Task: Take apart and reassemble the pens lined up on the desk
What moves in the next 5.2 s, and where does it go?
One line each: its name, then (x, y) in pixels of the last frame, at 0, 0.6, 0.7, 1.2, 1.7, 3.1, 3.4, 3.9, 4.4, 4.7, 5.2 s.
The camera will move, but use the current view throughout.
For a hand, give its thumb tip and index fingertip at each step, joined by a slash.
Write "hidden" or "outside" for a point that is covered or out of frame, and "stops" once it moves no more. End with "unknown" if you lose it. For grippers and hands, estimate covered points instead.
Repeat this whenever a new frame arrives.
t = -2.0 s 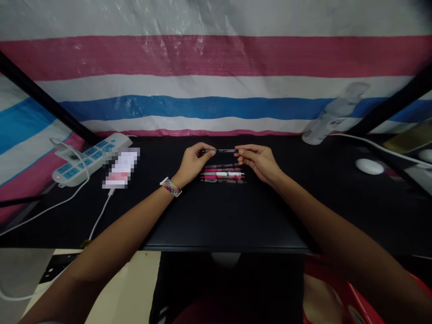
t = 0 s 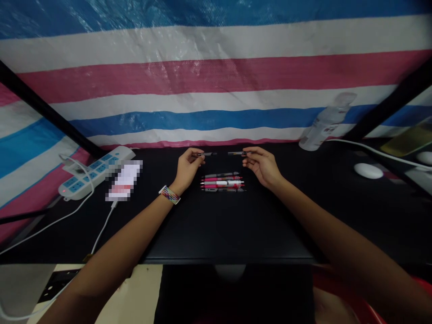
left hand: (204, 156)/(203, 153) (204, 157)/(203, 154) (205, 157)/(203, 153) (204, 156)/(203, 154) (203, 155)/(203, 154) (210, 158)/(205, 148) (213, 163)/(210, 151) (212, 160)/(213, 158) stops
right hand: (245, 153)/(244, 151) (246, 155)/(245, 151) (246, 155)/(245, 151) (246, 155)/(245, 151) (249, 153)/(248, 150) (238, 157)/(237, 155) (238, 157)/(237, 155) (239, 158)/(237, 156) (246, 154)/(236, 150) (243, 156)/(240, 149) (243, 157)/(240, 149)

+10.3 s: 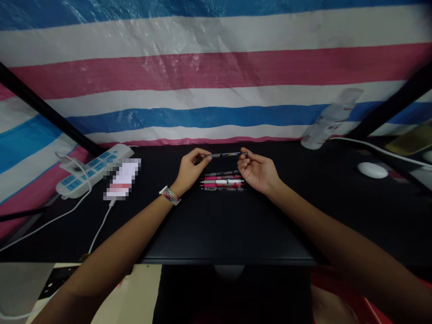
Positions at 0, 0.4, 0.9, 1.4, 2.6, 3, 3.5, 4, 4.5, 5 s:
clear pen with black grip: (227, 154) (227, 154) (227, 154) (227, 154) (225, 158) (225, 164) (224, 170) stops
left hand: (211, 157)/(211, 155) (211, 157)/(211, 156) (211, 157)/(210, 155) (211, 158)/(211, 155) (214, 160)/(214, 159) (215, 165)/(217, 166) (215, 171)/(216, 172) stops
right hand: (245, 154)/(245, 148) (247, 153)/(243, 146) (246, 154)/(244, 146) (246, 155)/(244, 146) (238, 154)/(234, 155) (237, 164)/(230, 163) (234, 170)/(229, 172) stops

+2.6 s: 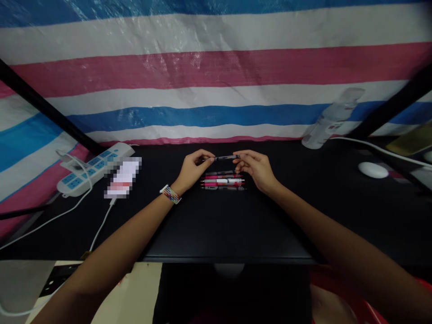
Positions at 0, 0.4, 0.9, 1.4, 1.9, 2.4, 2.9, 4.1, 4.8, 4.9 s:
clear pen with black grip: (225, 157) (225, 164) (225, 169) stops
left hand: (214, 159)/(214, 158) (216, 164)/(217, 165) (215, 170)/(217, 172) (213, 170)/(217, 170) (212, 170)/(217, 170) (212, 170)/(217, 170) (212, 170)/(217, 170) (213, 169)/(217, 170) (215, 167)/(217, 168) (216, 164)/(218, 168)
right hand: (238, 153)/(234, 154) (238, 163)/(231, 162) (235, 169)/(229, 171) (235, 168)/(229, 171) (235, 169)/(229, 171) (235, 169)/(228, 170) (234, 168)/(228, 170) (221, 191)/(220, 192) (222, 188)/(219, 192) (222, 186)/(219, 190)

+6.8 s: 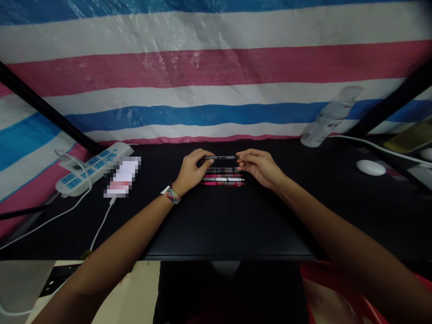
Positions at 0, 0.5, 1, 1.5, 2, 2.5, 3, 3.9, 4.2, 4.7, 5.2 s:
clear pen with black grip: (221, 157) (224, 160) (224, 158) (225, 154) (225, 152) (228, 150) stops
left hand: (213, 159)/(215, 159) (215, 159)/(216, 166) (213, 155)/(213, 166) (213, 155)/(212, 156) (209, 154)/(210, 152) (204, 150)/(207, 152) (203, 145)/(203, 161) (200, 145)/(201, 159) stops
right hand: (237, 156)/(239, 155) (237, 158)/(239, 156) (238, 155)/(238, 152) (240, 153)/(242, 151) (243, 152)/(245, 149) (246, 152)/(247, 147) stops

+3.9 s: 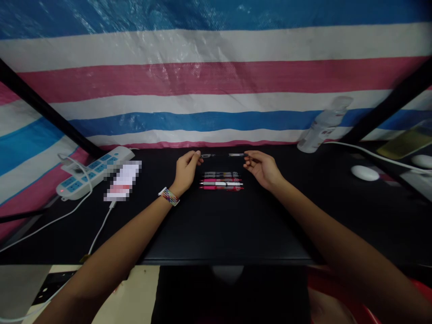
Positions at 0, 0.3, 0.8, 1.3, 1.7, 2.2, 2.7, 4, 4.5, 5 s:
left hand: (200, 150)/(201, 163) (200, 150)/(201, 163) (199, 150)/(200, 162) (199, 150)/(201, 161) (199, 151)/(201, 162) (200, 151)/(201, 162) (206, 154)/(204, 168) (208, 158)/(208, 153) (210, 160)/(209, 157) (211, 162)/(212, 161)
right hand: (247, 154)/(248, 152) (247, 153)/(247, 152) (247, 154)/(248, 152) (247, 157)/(248, 153) (247, 156)/(248, 152) (247, 156)/(248, 153) (240, 158)/(241, 156) stops

